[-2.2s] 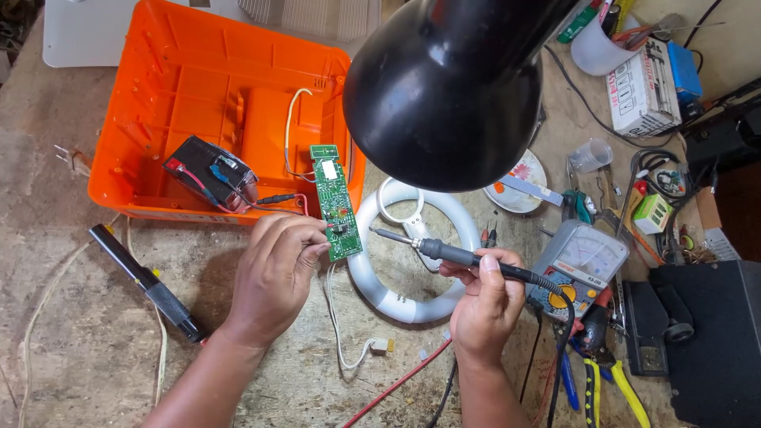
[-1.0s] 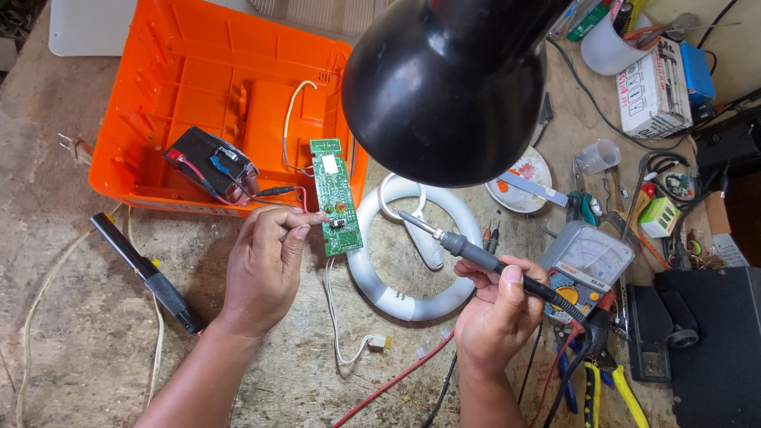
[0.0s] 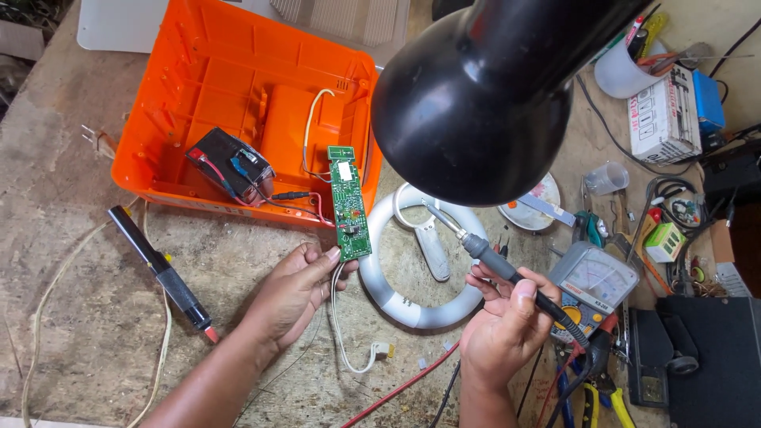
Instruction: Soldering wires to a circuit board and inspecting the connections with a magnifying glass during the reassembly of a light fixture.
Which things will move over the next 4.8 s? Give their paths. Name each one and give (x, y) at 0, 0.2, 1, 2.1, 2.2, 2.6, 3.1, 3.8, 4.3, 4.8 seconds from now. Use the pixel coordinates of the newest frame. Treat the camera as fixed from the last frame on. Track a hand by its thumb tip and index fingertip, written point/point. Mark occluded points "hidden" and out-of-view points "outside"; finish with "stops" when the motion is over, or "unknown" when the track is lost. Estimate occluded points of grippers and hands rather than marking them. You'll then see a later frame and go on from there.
soldering iron with grey grip: (495, 262) (493, 259) (487, 256) (489, 260) (490, 260) (492, 262) (492, 262) (492, 264) (497, 250) (461, 224)
left hand: (337, 255)/(315, 262) (345, 254)/(319, 260) (364, 262)/(334, 251) (338, 250)/(313, 261) stops
right hand: (528, 287)/(519, 275) (527, 284)/(520, 270) (516, 277)/(511, 263) (523, 286)/(514, 273) (526, 286)/(516, 273) (527, 289)/(519, 274) (527, 288)/(519, 273) (528, 289)/(521, 274) (491, 284)/(495, 269) (420, 259)/(441, 246)

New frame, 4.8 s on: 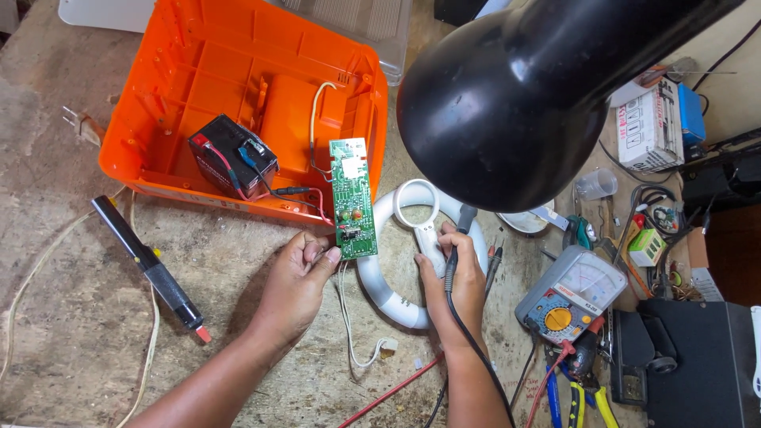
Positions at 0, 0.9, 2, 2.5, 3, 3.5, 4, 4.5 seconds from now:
soldering iron with grey grip: (464, 224) (457, 252) (459, 252) (461, 251) (457, 252) (453, 252) (451, 252) (461, 250)
white magnifying glass: (424, 227) (390, 278) (395, 277) (399, 278) (395, 286) (392, 286) (392, 285) (401, 279)
right hand: (421, 258)/(443, 245) (394, 306)/(435, 294) (398, 305)/(438, 299) (400, 306)/(438, 296) (401, 309)/(435, 298) (401, 309)/(433, 298) (401, 309)/(431, 299) (407, 305)/(439, 297)

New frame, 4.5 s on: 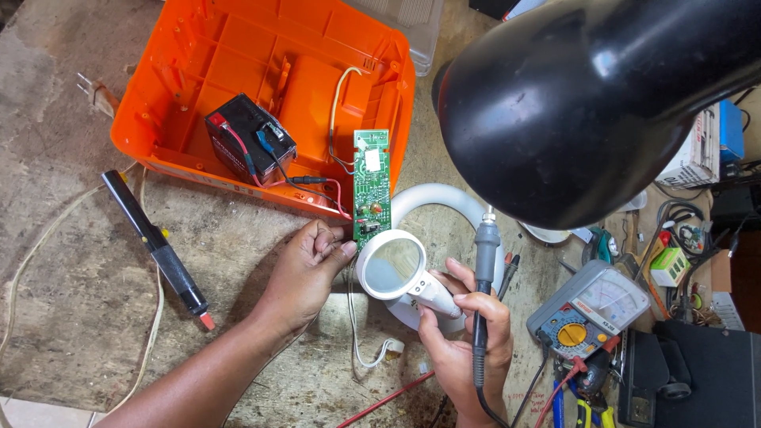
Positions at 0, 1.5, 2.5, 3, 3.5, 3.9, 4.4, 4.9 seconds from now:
green circuit board: (372, 190) (375, 198) (364, 204) (370, 198) stops
soldering iron with grey grip: (485, 259) (496, 227) (422, 229) (486, 251) (483, 277) (463, 277) (456, 275) (454, 275)
white magnifying glass: (416, 282) (440, 230) stops
left hand: (353, 249)/(320, 252) (314, 252)/(334, 265) (338, 240)/(333, 239) (350, 255)/(346, 247) (358, 250)/(353, 253) (362, 247)/(353, 246) stops
right hand: (422, 311)/(458, 307) (440, 267)/(461, 249) (343, 266)/(388, 254) (473, 292)/(496, 252) (507, 298)/(500, 276) (485, 290)/(473, 273) (479, 289)/(468, 271) (479, 289)/(467, 272)

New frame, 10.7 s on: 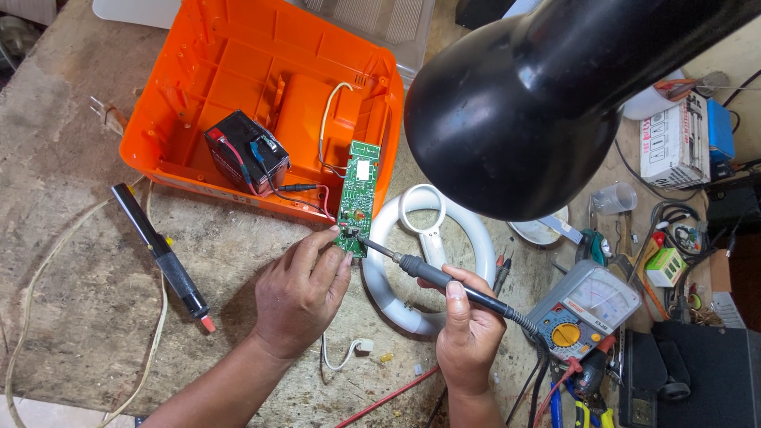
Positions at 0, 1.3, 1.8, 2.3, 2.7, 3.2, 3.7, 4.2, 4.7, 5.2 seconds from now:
soldering iron with grey grip: (433, 275) (433, 275) (436, 275) (443, 274) (449, 274) (465, 268) (414, 211) (410, 212) stops
left hand: (347, 254)/(341, 253) (348, 253)/(340, 251) (345, 253)/(339, 256) (330, 259)/(324, 252) (311, 270)/(315, 277) (316, 259)/(314, 263) (338, 246)/(302, 257) (339, 243)/(304, 258) (330, 239)/(292, 257) (334, 242)/(298, 268)
right hand: (453, 287)/(444, 269) (452, 288)/(444, 269) (455, 288)/(447, 268) (462, 287)/(453, 269) (471, 286)/(460, 268) (483, 289)/(479, 266) (363, 235)/(391, 220) (352, 236)/(381, 230) (354, 233)/(384, 224) (352, 240)/(385, 226)

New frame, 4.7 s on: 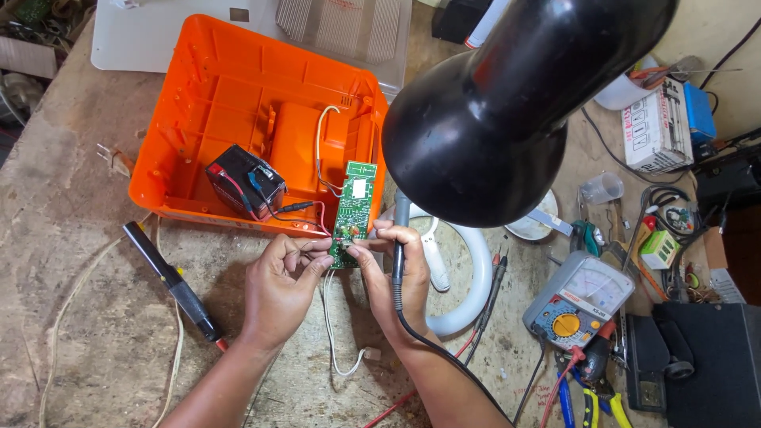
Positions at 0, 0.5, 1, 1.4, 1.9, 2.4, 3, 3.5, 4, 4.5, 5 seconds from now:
soldering iron with grey grip: (401, 216) (400, 219) (476, 263) (455, 272) (445, 270) (440, 268) (436, 267) (435, 267) (434, 267) (434, 268) (446, 269)
left hand: (330, 255)/(296, 275) (334, 257)/(302, 285) (306, 282)/(312, 288) (338, 273)/(331, 268) (340, 271)/(334, 268) (343, 267)/(340, 261) (345, 267)/(341, 261) (344, 268)/(340, 260) (343, 267)/(339, 260) (342, 267)/(338, 259) (337, 269)/(332, 263)
right hand: (351, 247)/(379, 236) (351, 253)/(380, 238) (474, 280)/(480, 248) (468, 276)/(449, 262) (457, 271)/(438, 261) (450, 268)/(431, 260) (447, 268)/(429, 258) (446, 267)/(427, 258) (445, 268)/(427, 258) (445, 268)/(427, 259) (458, 270)/(438, 259)

